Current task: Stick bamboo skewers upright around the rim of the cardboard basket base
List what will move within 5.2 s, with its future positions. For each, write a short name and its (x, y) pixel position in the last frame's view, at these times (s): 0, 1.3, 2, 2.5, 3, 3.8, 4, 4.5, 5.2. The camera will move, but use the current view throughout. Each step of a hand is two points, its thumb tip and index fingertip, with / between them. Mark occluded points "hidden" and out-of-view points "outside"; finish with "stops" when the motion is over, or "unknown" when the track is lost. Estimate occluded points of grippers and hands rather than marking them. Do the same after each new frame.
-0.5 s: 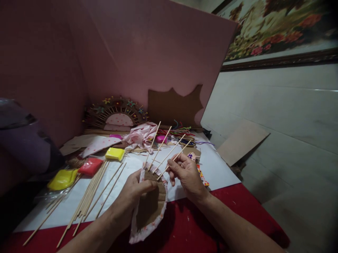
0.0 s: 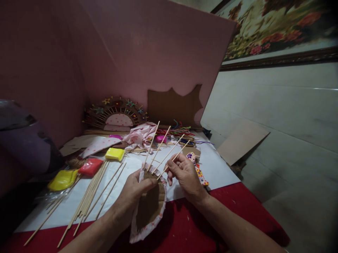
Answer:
left hand: (159, 180)/(162, 177) (163, 185)/(165, 176) (161, 187)/(161, 178) (160, 187)/(163, 173) (159, 185)/(161, 178) (161, 180)/(161, 176) (163, 178)/(160, 176) (163, 177)/(159, 176) (161, 176)/(156, 175)
right hand: (169, 160)/(171, 163) (170, 158)/(174, 162) (169, 159)/(174, 163) (169, 159)/(173, 163) (169, 159)/(173, 164) (169, 160)/(173, 164) (169, 160)/(173, 164) (169, 159)/(173, 164) (166, 164)/(166, 169)

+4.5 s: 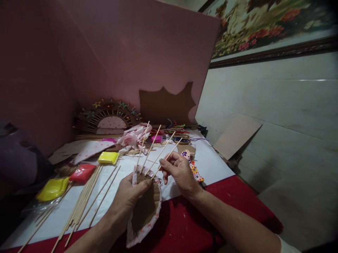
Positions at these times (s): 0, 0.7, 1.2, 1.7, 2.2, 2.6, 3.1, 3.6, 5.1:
semicircular cardboard base with pink fabric trim: (145, 204) (144, 203) (146, 203) (148, 206) (146, 203) (145, 202) (140, 200) (141, 198) (144, 194)
bamboo skewer: (166, 159) (166, 156) (168, 157) (174, 163) (167, 158) (166, 156) (153, 150) (151, 147) (155, 145)
left hand: (156, 178)/(152, 177) (153, 177)/(149, 176) (154, 178)/(151, 178) (159, 183)/(156, 182) (154, 179)/(151, 178) (153, 174)/(154, 176) (135, 162)/(142, 175) (145, 174)/(148, 176) (147, 171)/(152, 171)
right hand: (161, 159)/(165, 164) (158, 165)/(159, 170) (158, 165)/(160, 168) (160, 162)/(165, 167) (158, 165)/(160, 170) (159, 164)/(160, 172) (154, 171)/(156, 181) (148, 181)/(155, 183) (152, 176)/(157, 180)

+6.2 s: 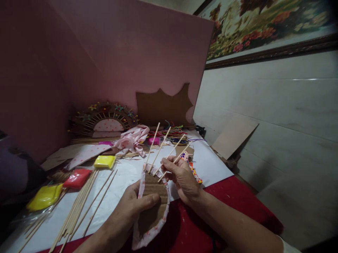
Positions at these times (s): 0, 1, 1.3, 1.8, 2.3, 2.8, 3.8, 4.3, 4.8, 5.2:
semicircular cardboard base with pink fabric trim: (152, 204) (132, 190) (134, 194) (137, 193) (140, 195) (141, 194) (139, 192) (142, 193) stops
bamboo skewer: (174, 163) (138, 144) (142, 146) (145, 148) (150, 149) (152, 150) (150, 148) (153, 150) stops
floral-patterned hot glue gun: (191, 166) (185, 164) (192, 152) (172, 163) (169, 170) (169, 170) (169, 171) (168, 172) stops
left hand: (163, 194)/(164, 182) (139, 176)/(140, 171) (140, 179)/(142, 177) (144, 177)/(147, 175) (146, 178)/(151, 175) (147, 179)/(151, 175) (146, 178)/(149, 175) (147, 180)/(151, 178) stops
right hand: (164, 159)/(164, 164) (183, 169)/(186, 159) (190, 157)/(187, 153) (168, 175)/(166, 182) (167, 182)/(170, 189) (168, 181)/(175, 192) (168, 182)/(180, 195) (167, 184)/(169, 190) (167, 185)/(174, 193) (167, 186)/(178, 193)

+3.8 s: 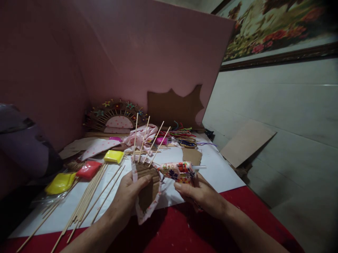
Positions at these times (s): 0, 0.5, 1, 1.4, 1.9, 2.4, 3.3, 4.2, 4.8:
semicircular cardboard base with pink fabric trim: (146, 190) (149, 190) (150, 191) (149, 190) (149, 190) (150, 191) (149, 191) (146, 189) (152, 237)
bamboo skewer: (160, 147) (162, 149) (163, 150) (162, 149) (162, 149) (162, 152) (162, 150) (160, 149) (225, 195)
floral-patterned hot glue gun: (179, 171) (178, 173) (179, 174) (178, 174) (178, 174) (181, 173) (180, 173) (198, 154) (199, 157)
left hand: (154, 176)/(157, 173) (155, 178)/(159, 177) (156, 180)/(159, 178) (156, 178)/(160, 175) (155, 178)/(159, 175) (156, 179)/(159, 177) (155, 179)/(159, 176) (152, 179)/(154, 177) (161, 242)/(175, 226)
right hand: (176, 183)/(187, 198) (175, 185)/(177, 191) (175, 186)/(182, 195) (175, 187)/(185, 196) (175, 187)/(184, 197) (176, 184)/(186, 197) (176, 186)/(187, 199) (197, 158)/(197, 154) (153, 171)/(153, 172)

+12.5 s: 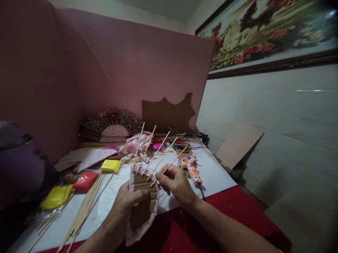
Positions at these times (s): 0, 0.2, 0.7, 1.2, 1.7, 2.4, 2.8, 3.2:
semicircular cardboard base with pink fabric trim: (143, 204) (143, 204) (143, 203) (140, 191) (156, 171) (155, 172) (153, 175) (150, 179)
bamboo skewer: (162, 159) (162, 159) (159, 156) (144, 146) (161, 133) (161, 133) (159, 137) (155, 140)
bamboo skewer: (168, 167) (169, 166) (167, 163) (153, 150) (169, 139) (169, 138) (167, 141) (163, 144)
left hand: (151, 190)/(151, 182) (151, 190)/(151, 182) (151, 187)/(152, 180) (147, 178)/(149, 173) (133, 180)/(134, 181) (141, 174)/(142, 175) (141, 180)/(141, 176) (144, 176)/(152, 173)
right hand: (156, 174)/(160, 178) (156, 174)/(160, 178) (163, 165)/(160, 176) (149, 185)/(155, 187) (163, 168)/(166, 173) (164, 169)/(167, 173) (162, 171)/(166, 177) (159, 174)/(162, 180)

